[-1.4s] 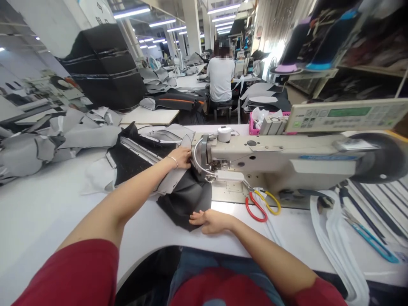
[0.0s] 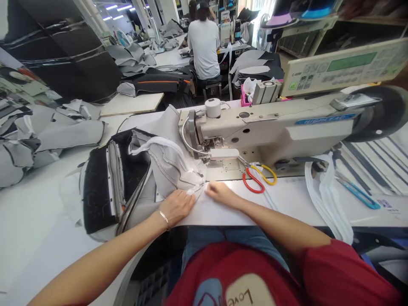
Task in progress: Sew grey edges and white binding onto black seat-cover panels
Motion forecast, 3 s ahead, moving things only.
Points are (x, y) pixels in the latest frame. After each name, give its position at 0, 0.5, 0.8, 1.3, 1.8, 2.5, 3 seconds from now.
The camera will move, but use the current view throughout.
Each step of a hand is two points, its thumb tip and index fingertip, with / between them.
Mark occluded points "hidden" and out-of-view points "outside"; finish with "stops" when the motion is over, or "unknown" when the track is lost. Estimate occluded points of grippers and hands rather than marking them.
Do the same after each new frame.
black and grey seat cover with white binding: (137, 178) (139, 181) (133, 178) (137, 170) (139, 173) (143, 167) (145, 160)
left hand: (190, 201)/(195, 197) (193, 210)/(196, 207) (192, 200)/(192, 200) (191, 190)/(191, 191) (197, 193)/(200, 189) (201, 181)/(203, 180) unknown

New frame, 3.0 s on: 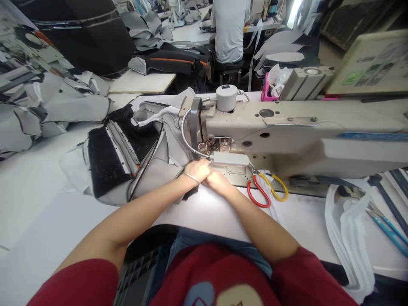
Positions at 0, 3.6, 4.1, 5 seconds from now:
black and grey seat cover with white binding: (142, 149) (144, 143) (138, 145) (124, 177)
right hand: (201, 179)/(203, 181) (192, 188)/(191, 178) (191, 189)/(189, 174) (163, 160)/(180, 144)

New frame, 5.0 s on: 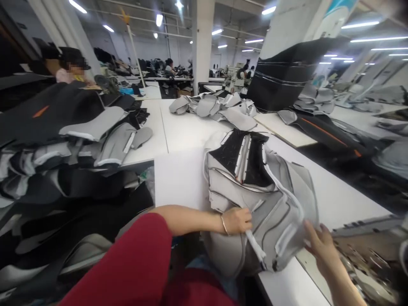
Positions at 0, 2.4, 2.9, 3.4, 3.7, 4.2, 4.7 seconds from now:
black seat-cover panel with orange stripe: (45, 115) (31, 107) (150, 142) (209, 160) (230, 166) (221, 170) (203, 195)
left hand: (250, 221)/(248, 227) (80, 121)/(77, 122) unknown

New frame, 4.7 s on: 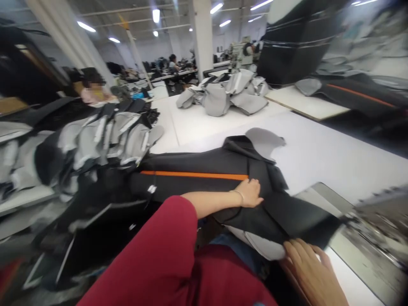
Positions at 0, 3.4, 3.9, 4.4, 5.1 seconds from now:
black seat-cover panel with orange stripe: (214, 178) (224, 192) (233, 202) (218, 185) (224, 183)
long black side panel with grey backing: hidden hidden (223, 160) (239, 168) (247, 170)
right hand: (293, 256)/(285, 249) (307, 240)/(297, 226) (299, 240)/(297, 242) (293, 238)/(292, 240) (298, 239)/(297, 243)

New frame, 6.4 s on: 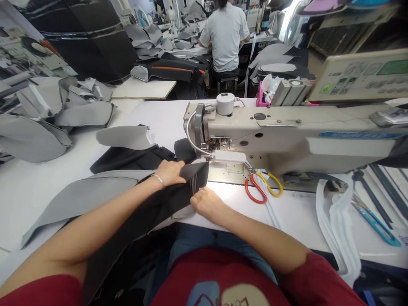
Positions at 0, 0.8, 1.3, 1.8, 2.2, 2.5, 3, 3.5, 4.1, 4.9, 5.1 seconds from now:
black seat-cover panel with orange stripe: (127, 238) (135, 251) (142, 235) (126, 238) (141, 262) (147, 258) (155, 249) (161, 247) (159, 252) (134, 259) (144, 251)
long black side panel with grey backing: (108, 187) (134, 186) (136, 179) (130, 167) (139, 186) (139, 186) (141, 182) (140, 179) (139, 178) (129, 181) (139, 173)
left hand: (187, 178)/(183, 170) (201, 188)/(200, 191) (206, 171)/(204, 172) unknown
right hand: (197, 202)/(196, 203) (196, 199)/(194, 200) (201, 181)/(200, 182) (187, 184)/(187, 188) (196, 201)/(194, 199) (196, 199)/(193, 193) (199, 194)/(195, 191) (200, 183)/(198, 185) (198, 184)/(195, 178) (159, 224)/(156, 222) (170, 234)/(157, 233)

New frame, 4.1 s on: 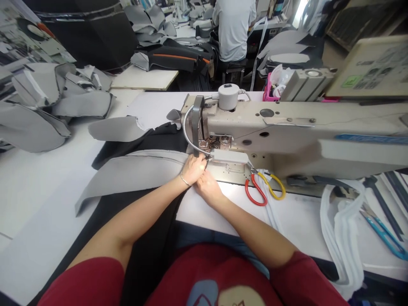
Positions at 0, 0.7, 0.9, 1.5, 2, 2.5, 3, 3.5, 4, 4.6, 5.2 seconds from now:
black seat-cover panel with orange stripe: (153, 251) (126, 257) (137, 249) (146, 253) (153, 251) (163, 262) (171, 258) (171, 248) (172, 247) (172, 244) (176, 246)
long black side panel with grey backing: (134, 174) (122, 178) (133, 170) (139, 185) (143, 178) (146, 178) (150, 172) (144, 165) (149, 180) stops
left hand: (204, 163)/(204, 163) (199, 166)/(198, 168) (200, 168)/(197, 171) (205, 171)/(205, 169) (206, 167)/(204, 168) (205, 170)/(203, 174) (206, 166)/(204, 171) (198, 162)/(198, 161) (205, 171)/(204, 173) (204, 174)/(206, 173) (205, 166)/(204, 168)
right hand: (196, 182)/(193, 175) (154, 222)/(152, 220) (165, 233)/(152, 231) (174, 233)/(159, 234) (180, 221)/(168, 226) (187, 228)/(174, 233) (195, 222)/(182, 230) (197, 213)/(185, 222) (196, 214)/(184, 221) (195, 215)/(184, 221) (201, 204)/(189, 212)

